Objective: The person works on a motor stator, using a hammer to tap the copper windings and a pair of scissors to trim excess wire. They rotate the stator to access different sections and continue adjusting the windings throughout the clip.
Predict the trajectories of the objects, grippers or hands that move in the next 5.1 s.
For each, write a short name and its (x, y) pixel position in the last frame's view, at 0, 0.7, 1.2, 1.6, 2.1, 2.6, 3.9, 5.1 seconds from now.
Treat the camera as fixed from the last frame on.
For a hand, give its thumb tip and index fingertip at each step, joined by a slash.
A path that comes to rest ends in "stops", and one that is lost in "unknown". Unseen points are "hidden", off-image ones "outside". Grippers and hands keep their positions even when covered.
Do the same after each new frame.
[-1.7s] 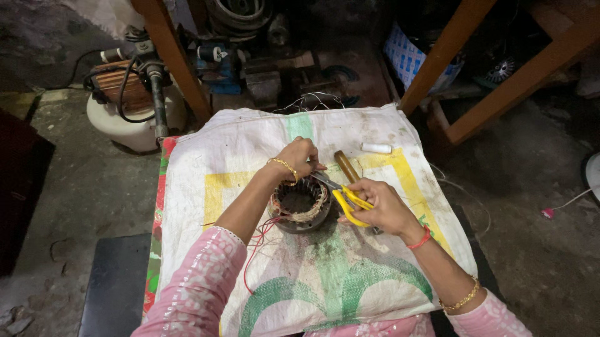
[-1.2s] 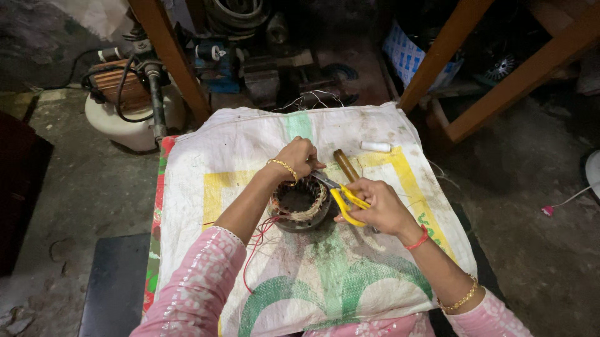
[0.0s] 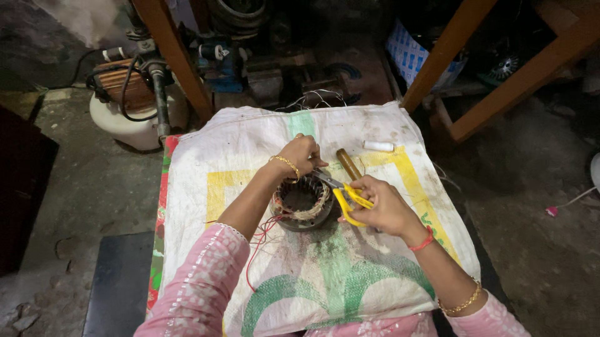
left hand: (324, 166)/(313, 162) (325, 165)/(309, 164) (324, 165)/(311, 163) (325, 164)/(309, 163) (325, 165)/(311, 164) (323, 165)/(310, 164) (321, 165)/(310, 163) (313, 179)/(299, 168)

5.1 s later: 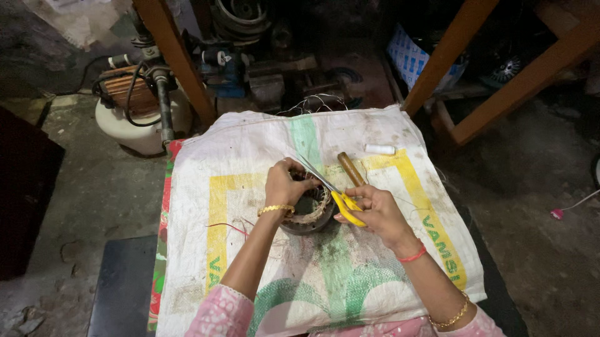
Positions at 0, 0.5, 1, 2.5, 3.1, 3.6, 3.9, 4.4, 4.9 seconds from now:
yellow-handled scissors: (336, 193) (349, 182) (369, 198) (368, 212) (365, 210) (361, 205) (361, 205) (358, 208) (353, 206)
left hand: (316, 183)/(302, 172) (319, 179)/(310, 170) (322, 178)/(313, 175) (317, 168)/(312, 170) stops
right hand: (348, 210)/(346, 192) (361, 185)/(350, 178) (387, 225)/(378, 197) (385, 244)/(376, 218) (380, 239)/(372, 209) (378, 236)/(369, 209) (374, 234)/(368, 211) (367, 239)/(367, 216) (363, 234)/(363, 211)

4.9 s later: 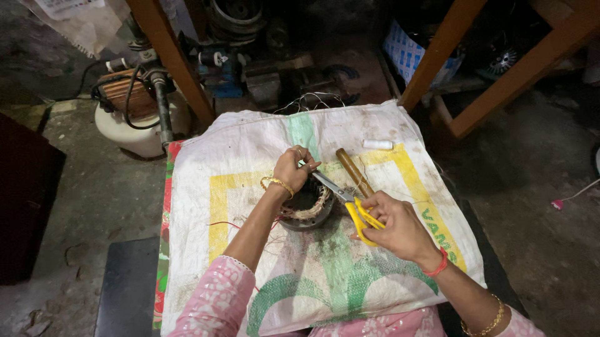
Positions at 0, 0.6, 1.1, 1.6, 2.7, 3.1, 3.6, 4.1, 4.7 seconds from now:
yellow-handled scissors: (352, 201) (347, 197) (345, 196) (341, 195) (367, 219) (372, 208) (366, 205) (354, 197) (346, 193)
right hand: (363, 229)/(362, 206) (353, 224)/(354, 200) (354, 225)/(354, 201) (348, 222)/(353, 196) (384, 251)/(373, 225) (388, 237)/(379, 213) (383, 234)/(375, 210) (368, 226)/(366, 201) (357, 221)/(360, 195)

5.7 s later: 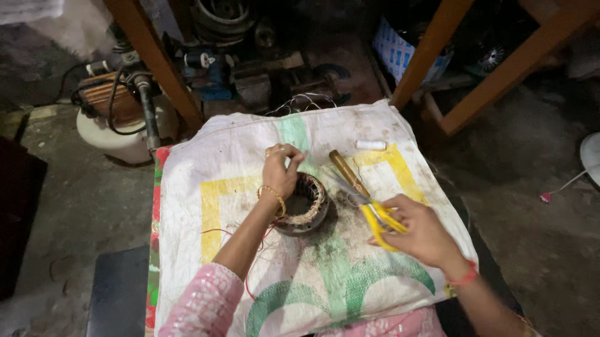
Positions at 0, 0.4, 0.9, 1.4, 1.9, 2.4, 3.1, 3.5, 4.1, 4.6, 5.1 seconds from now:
yellow-handled scissors: (367, 203) (381, 181) stops
left hand: (299, 155)/(296, 158) (290, 168)/(288, 162) (294, 178)/(296, 167) (294, 179)/(295, 166) (297, 179)/(298, 167) (263, 225)/(244, 207) (266, 255)/(263, 231) (286, 254)/(276, 224) (402, 299)/(398, 260) (423, 309)/(412, 262) (409, 289)/(397, 243)
right hand: (378, 236)/(377, 210) (392, 210)/(398, 192) (309, 178)/(308, 174) (321, 175)/(319, 172) (335, 197)/(322, 178) (345, 214)/(337, 201) (351, 217)/(347, 205) (352, 214)/(349, 205) (347, 214)/(346, 205) (347, 213)/(345, 206) (338, 206)/(334, 187)

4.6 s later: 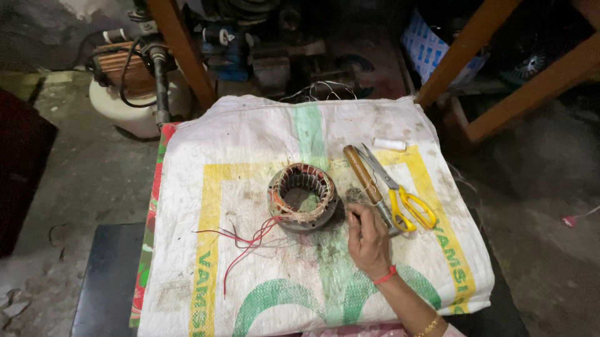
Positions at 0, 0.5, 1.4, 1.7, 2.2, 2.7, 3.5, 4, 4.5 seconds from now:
left hand: outside/(426, 285) (418, 314)/(410, 261) (326, 216)/(316, 196) stops
right hand: (353, 216)/(352, 208) (344, 207)/(342, 187) (343, 207)/(336, 193) (341, 206)/(336, 195) (341, 210)/(333, 197) (339, 210)/(331, 198) (334, 206)/(332, 197) stops

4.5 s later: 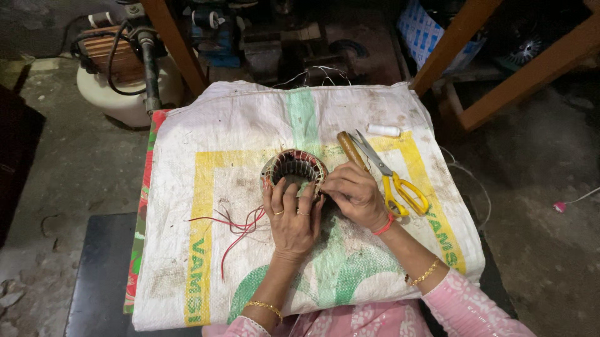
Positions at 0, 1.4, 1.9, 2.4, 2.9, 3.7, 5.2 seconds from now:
motor stator with red leads: (294, 180) (293, 185) (291, 187) (290, 186) (293, 188) (301, 190) (301, 193)
left hand: (321, 201)/(310, 182) (318, 203)/(310, 186) (319, 204)/(310, 187) (317, 204)/(308, 186) (285, 204)/(257, 184) (332, 216)/(300, 150) (306, 225)/(321, 164)
right hand: (328, 191)/(325, 187) (332, 191)/(326, 186) (337, 186)/(326, 184) (334, 188)/(327, 187) (360, 214)/(366, 206) (353, 219)/(357, 212) (376, 223)/(377, 223)

